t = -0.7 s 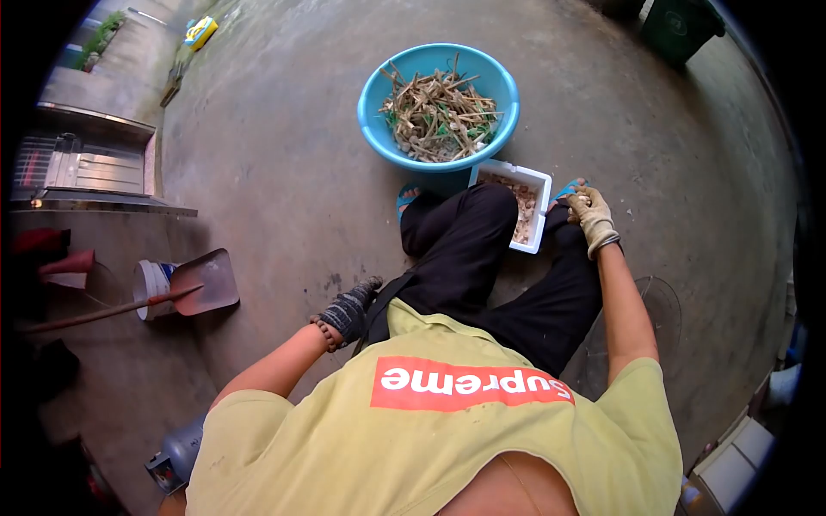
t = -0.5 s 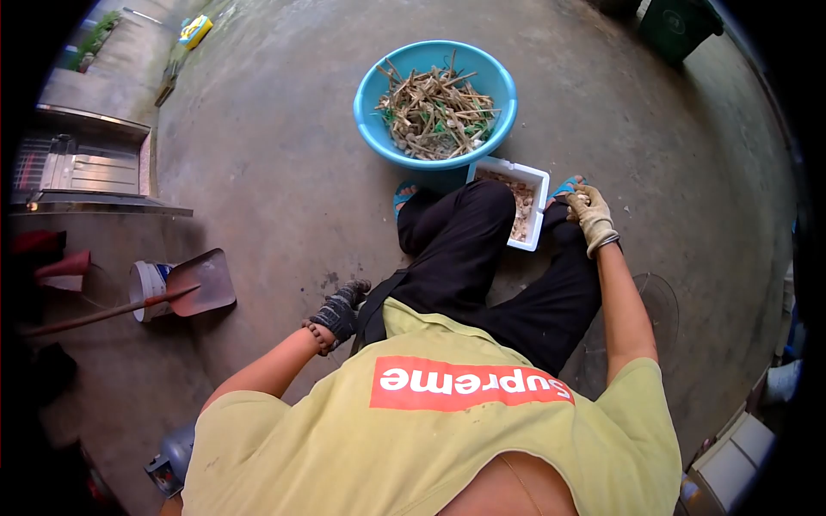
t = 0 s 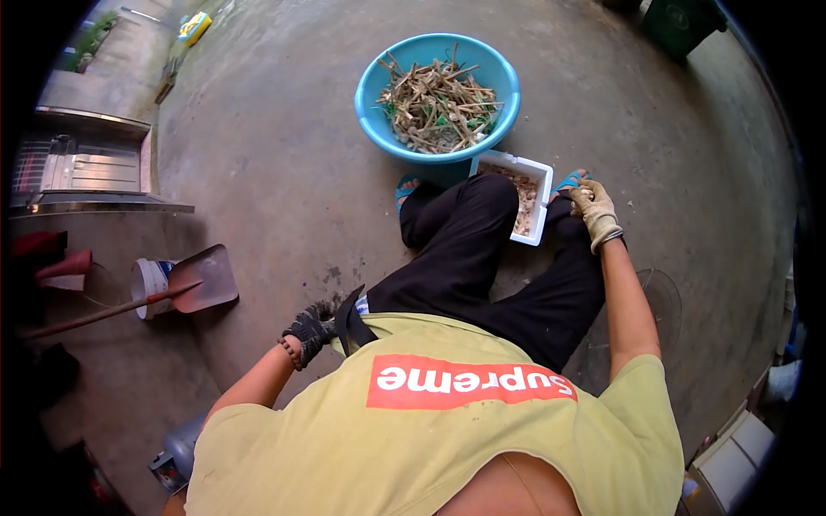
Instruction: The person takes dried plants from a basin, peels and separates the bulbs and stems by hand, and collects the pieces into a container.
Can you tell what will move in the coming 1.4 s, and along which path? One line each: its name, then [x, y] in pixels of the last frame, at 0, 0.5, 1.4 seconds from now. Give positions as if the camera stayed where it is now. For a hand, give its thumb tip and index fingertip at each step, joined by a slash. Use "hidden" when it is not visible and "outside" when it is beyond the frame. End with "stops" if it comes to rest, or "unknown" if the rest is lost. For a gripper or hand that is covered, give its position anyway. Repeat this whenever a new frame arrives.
left hand: [351, 326]/[346, 314] [364, 328]/[372, 291] [356, 351]/[356, 312]

